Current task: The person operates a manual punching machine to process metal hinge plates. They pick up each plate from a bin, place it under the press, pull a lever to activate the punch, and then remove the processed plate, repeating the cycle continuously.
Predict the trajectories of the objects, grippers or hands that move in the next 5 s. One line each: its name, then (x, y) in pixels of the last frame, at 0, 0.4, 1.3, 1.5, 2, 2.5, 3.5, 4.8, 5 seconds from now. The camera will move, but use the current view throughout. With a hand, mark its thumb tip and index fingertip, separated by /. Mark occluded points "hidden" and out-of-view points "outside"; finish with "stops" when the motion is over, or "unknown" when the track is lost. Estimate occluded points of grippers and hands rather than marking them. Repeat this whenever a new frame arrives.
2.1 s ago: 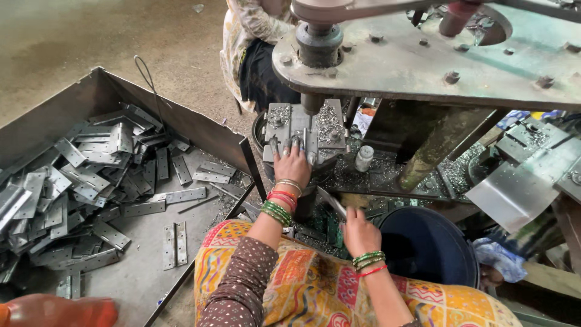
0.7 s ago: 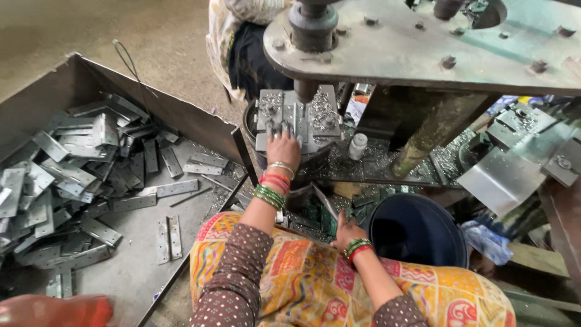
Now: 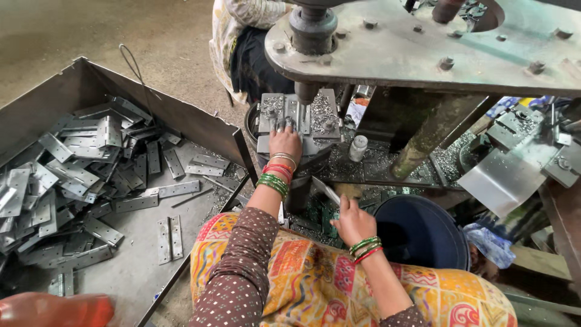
metal press lever: (328, 192) (326, 198) (330, 199) (336, 202) (335, 188) (335, 182) (334, 189) (329, 201) (331, 199)
steel hinge plate: (295, 116) (294, 107) (299, 102) (300, 98) (299, 101) (299, 101) (299, 101) (299, 101) hidden
steel hinge plate: (170, 240) (170, 240) (170, 240) (170, 240) (170, 240) (173, 216) (199, 194) (296, 126) (297, 129)
left hand: (295, 136)/(293, 137) (296, 138)/(295, 139) (296, 127)/(295, 132) (304, 130)/(302, 134) (184, 231)/(174, 229) (180, 207)/(175, 203) (186, 196)/(181, 183) (298, 151)/(294, 150) (299, 151)/(296, 149)
right hand: (332, 225)/(346, 195) (331, 238)/(344, 206) (335, 235)/(349, 203) (336, 236)/(352, 203) (344, 201)/(349, 188) (345, 200)/(349, 184) (343, 214)/(350, 191) (332, 240)/(346, 206) (339, 228)/(349, 207)

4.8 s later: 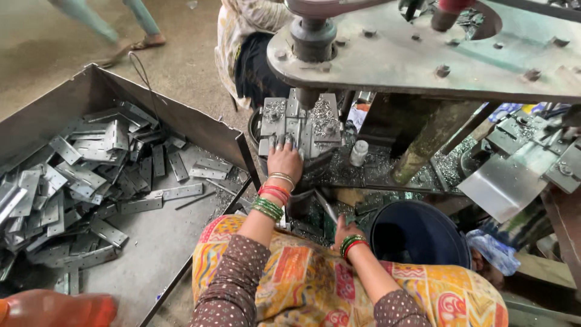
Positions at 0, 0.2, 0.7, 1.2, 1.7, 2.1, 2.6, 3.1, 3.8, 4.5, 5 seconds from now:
metal press lever: (328, 208) (330, 206) (329, 207) (326, 202) (326, 203) (326, 203) (325, 194) (327, 198) (332, 193) (329, 194) (331, 209)
steel hinge plate: (293, 134) (295, 138) (297, 129) (297, 124) (296, 122) (295, 123) (294, 117) (297, 116) (302, 131) (300, 141) (297, 140)
left hand: (297, 159)/(294, 158) (298, 159)/(296, 156) (296, 151)/(294, 150) (297, 143)/(296, 147) (296, 150)/(295, 152) (296, 149)/(297, 151) (294, 143)/(293, 145) (292, 140)/(293, 144) (303, 144)/(300, 144) (307, 164)/(300, 162) (297, 157)/(294, 154)
right hand: (330, 247)/(345, 214) (338, 235)/(348, 215) (330, 245)/(347, 213) (331, 242)/(346, 216) (330, 246)/(345, 218) (332, 241)/(343, 213) (331, 229)/(344, 203) (333, 228)/(344, 205) (336, 208)/(345, 202) (335, 211)/(344, 204) (335, 242)/(347, 221)

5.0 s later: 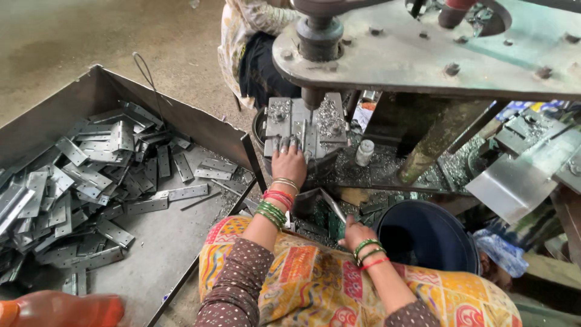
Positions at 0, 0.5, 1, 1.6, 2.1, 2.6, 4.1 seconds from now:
metal press lever: (335, 207) (333, 205) (333, 209) (334, 203) (353, 165) stops
steel hinge plate: (301, 137) (302, 126) (303, 120) (304, 103) (297, 104) stops
wire loop hook tool: hidden hidden hidden hidden (138, 88) (138, 88) (180, 190)
left hand: (301, 154)/(298, 151) (301, 151)/(300, 149) (303, 144)/(302, 146) (305, 132)/(304, 136) (242, 197)/(242, 193) (248, 184)/(252, 176) (200, 215)/(195, 212)
right hand: (340, 240)/(352, 218) (339, 246)/(350, 217) (337, 253)/(351, 217) (338, 248)/(351, 212) (295, 202)/(292, 183) (235, 119)/(234, 93) (244, 119)/(251, 113)

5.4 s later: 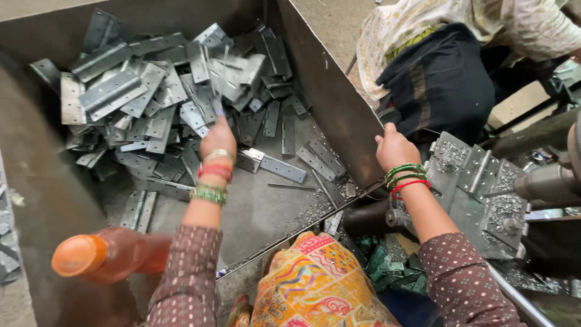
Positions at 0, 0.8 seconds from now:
wire loop hook tool: (218, 86) (229, 53)
left hand: (221, 127)/(221, 125) (227, 87)/(226, 81)

